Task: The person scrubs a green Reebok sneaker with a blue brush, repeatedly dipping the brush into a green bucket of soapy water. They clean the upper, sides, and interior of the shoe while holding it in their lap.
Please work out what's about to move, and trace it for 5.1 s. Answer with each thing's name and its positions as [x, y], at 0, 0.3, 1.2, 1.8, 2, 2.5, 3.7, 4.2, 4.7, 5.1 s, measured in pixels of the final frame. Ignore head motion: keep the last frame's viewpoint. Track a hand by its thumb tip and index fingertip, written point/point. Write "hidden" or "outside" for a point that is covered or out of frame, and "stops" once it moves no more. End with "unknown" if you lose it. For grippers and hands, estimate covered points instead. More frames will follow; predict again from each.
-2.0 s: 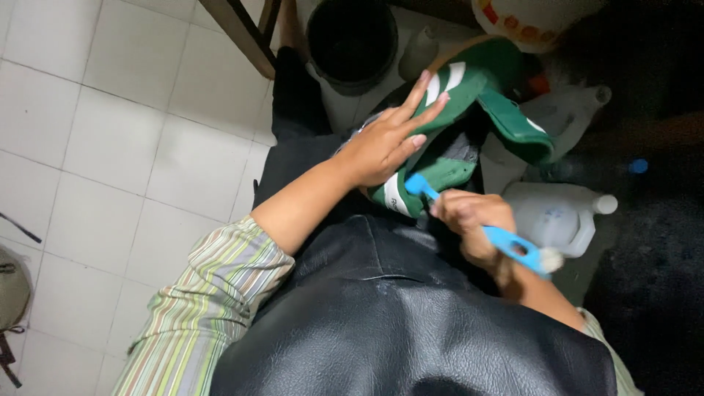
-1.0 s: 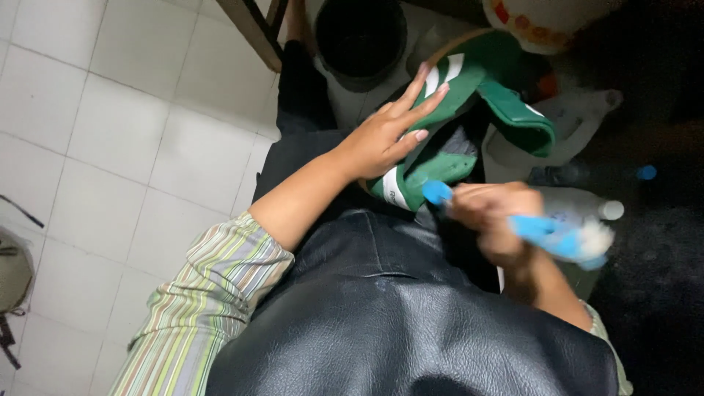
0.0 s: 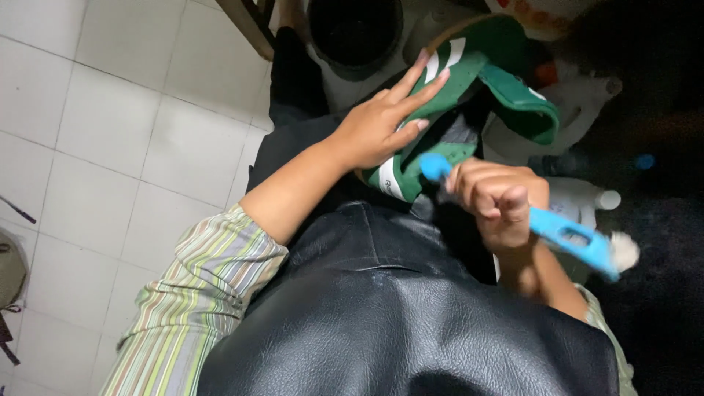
green Reebok sneaker: [455, 99] [455, 95] [456, 95] [465, 98] [466, 99] [472, 99] [456, 92] [460, 85] [463, 93] [468, 98]
blue double-ended brush: [521, 216] [524, 218] [519, 197] [537, 162] [536, 186] [586, 158] [527, 186] [582, 150] [584, 185] [554, 198]
left hand: [428, 126]/[446, 80] [428, 124]/[447, 77] [424, 121]/[444, 75] [433, 138]/[459, 85] [434, 134]/[460, 82] [438, 137]/[465, 85] [414, 108]/[432, 67] [413, 108]/[434, 66] [421, 113]/[446, 69] [429, 130]/[457, 79]
right hand: [490, 192]/[483, 218] [491, 208]/[483, 219] [482, 160]/[464, 198] [545, 134]/[511, 179] [562, 153]/[512, 191] [628, 142]/[566, 173] [576, 155]/[517, 197] [627, 129]/[562, 169] [642, 166]/[566, 200] [613, 169]/[545, 203]

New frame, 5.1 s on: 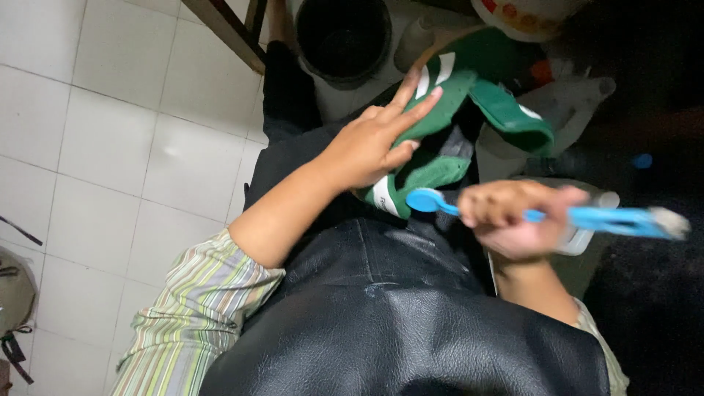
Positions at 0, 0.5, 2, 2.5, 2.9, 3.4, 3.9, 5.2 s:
green Reebok sneaker: [451, 112] [460, 117] [453, 113] [451, 113] [448, 113] [442, 109] [437, 107] [434, 107]
blue double-ended brush: [539, 216] [584, 169] [593, 178] [519, 217] [510, 203] [515, 171] [562, 158] [468, 216]
left hand: [414, 145]/[439, 94] [421, 159]/[450, 105] [417, 154]/[439, 99] [419, 157]/[442, 100] [416, 153]/[437, 98] [414, 152]/[433, 97] [407, 145]/[425, 93] [404, 141]/[422, 90]
right hand: [594, 187]/[532, 218] [617, 144]/[543, 157] [627, 165]/[570, 179] [551, 188]/[499, 212] [547, 174]/[498, 198] [565, 145]/[512, 172] [586, 131]/[535, 160] [464, 203]/[456, 213]

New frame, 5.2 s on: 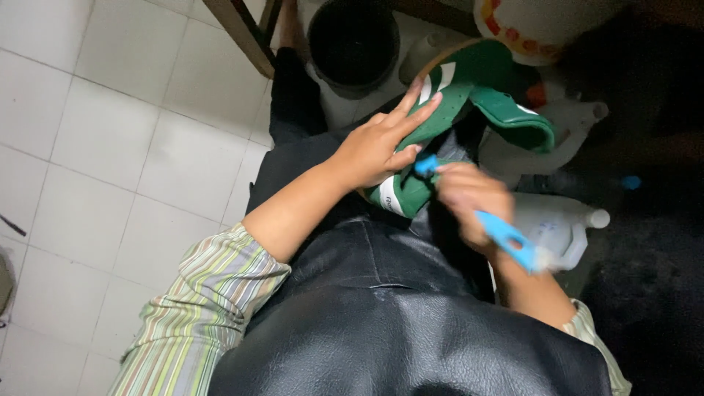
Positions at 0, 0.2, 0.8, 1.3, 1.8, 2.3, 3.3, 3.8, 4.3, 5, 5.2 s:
green Reebok sneaker: [447, 116] [450, 116] [459, 117] [459, 120] [448, 117] [458, 119] [377, 127] outside outside outside outside
blue double-ended brush: [480, 218] [536, 219] [546, 207] [539, 222] [559, 194] [580, 205] [513, 247] hidden hidden hidden hidden
left hand: [416, 146]/[436, 99] [420, 148]/[441, 101] [424, 155]/[448, 103] [425, 159]/[452, 107] [417, 148]/[441, 101] [420, 130]/[395, 77] [329, 178]/[366, 157] outside outside outside [283, 3]/outside
right hand: [479, 204]/[467, 216] [503, 192]/[486, 220] [539, 181]/[519, 215] [553, 202]/[516, 226] [580, 179]/[534, 209] [609, 175]/[552, 206] [460, 260]/[442, 233] unknown

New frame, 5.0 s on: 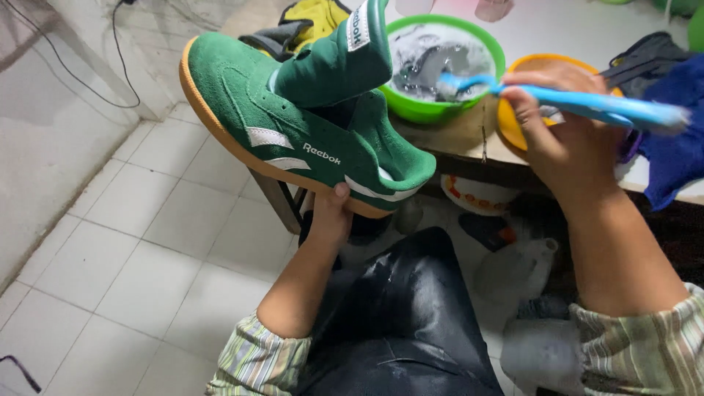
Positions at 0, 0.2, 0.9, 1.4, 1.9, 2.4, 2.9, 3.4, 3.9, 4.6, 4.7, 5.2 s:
green Reebok sneaker: [306, 126] [304, 145] [345, 231] [340, 239] [399, 329] [396, 264] [397, 249] [384, 246] [385, 247] [389, 261] [382, 262] [381, 257]
blue double-ended brush: [556, 98] [550, 158] [481, 289] [464, 301] [473, 301] [481, 301] [468, 292] [433, 312] [462, 302] [441, 332] [453, 328] [462, 306]
left hand: [342, 187]/[342, 152] [337, 205]/[342, 172] [357, 296]/[346, 255] [359, 297]/[342, 317] [394, 216]/[380, 227] [379, 310]/[363, 260] [399, 298]/[374, 272] [384, 263]/[393, 243] [368, 227]/[332, 203] [375, 242]/[370, 223] [362, 241]/[355, 220] [362, 238]/[358, 220]
right hand: [512, 89]/[506, 83] [516, 161]/[506, 141] [486, 313]/[471, 323] [464, 312]/[457, 327] [445, 326]/[453, 336] [464, 287]/[454, 284] [400, 289]/[410, 293] [400, 299]/[395, 270] [446, 297]/[444, 290] [485, 347]/[456, 350] [495, 339]/[474, 351] [493, 295]/[482, 324]

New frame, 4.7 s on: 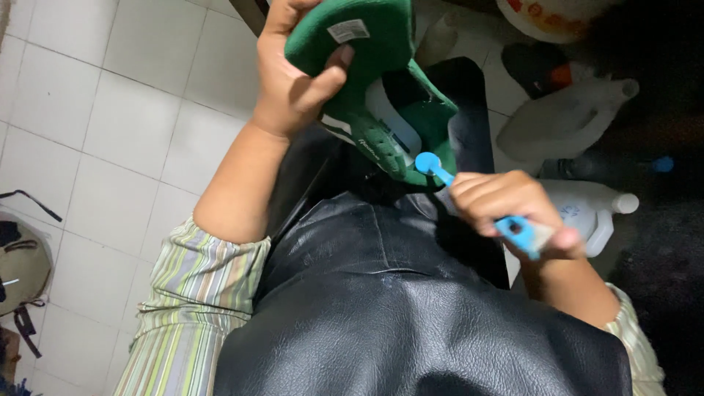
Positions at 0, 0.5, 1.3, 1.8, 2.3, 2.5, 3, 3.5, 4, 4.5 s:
green Reebok sneaker: [380, 93] [379, 84] [399, 74] [393, 74] [393, 72] [392, 66] [385, 67] [381, 65] [386, 62] [395, 64]
blue double-ended brush: [479, 204] [501, 171] [525, 168] [511, 163] [483, 152] [470, 141] [512, 145] [472, 147] [501, 154] [501, 151]
left hand: [349, 53]/[334, 6] [348, 46]/[340, 3] [381, 40]/outside [379, 32]/outside [376, 27]/outside [368, 23]/outside [367, 22]/outside [362, 20]/outside [367, 17]/outside [375, 12]/outside
right hand: [559, 236]/[499, 232] [569, 158]/[524, 199] [532, 162]/[507, 184] [500, 147]/[494, 170] [450, 122]/[469, 167] [463, 121]/[458, 138] [476, 110]/[483, 156] [436, 125]/[461, 164] [472, 123]/[484, 165] [469, 116]/[483, 162]

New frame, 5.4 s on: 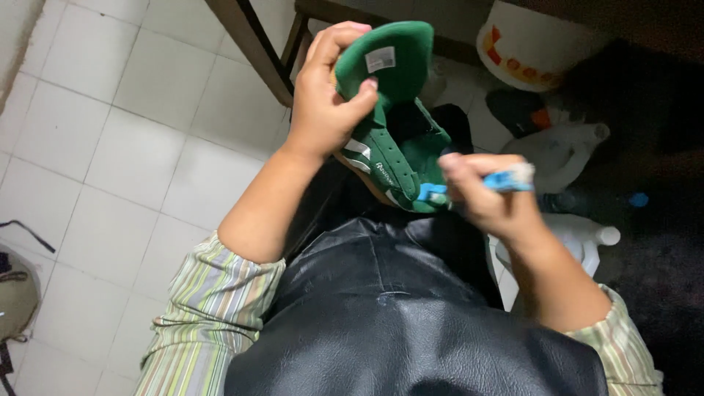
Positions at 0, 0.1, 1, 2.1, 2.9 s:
green Reebok sneaker: [391, 121] [376, 118] outside [356, 67] [384, 126]
blue double-ended brush: [475, 185] [528, 176] hidden outside [470, 213]
left hand: [369, 84]/[370, 45] [351, 76]/[347, 35] outside outside [368, 88]/[362, 55]
right hand: [446, 161]/[473, 199] [514, 156]/[529, 187] unknown

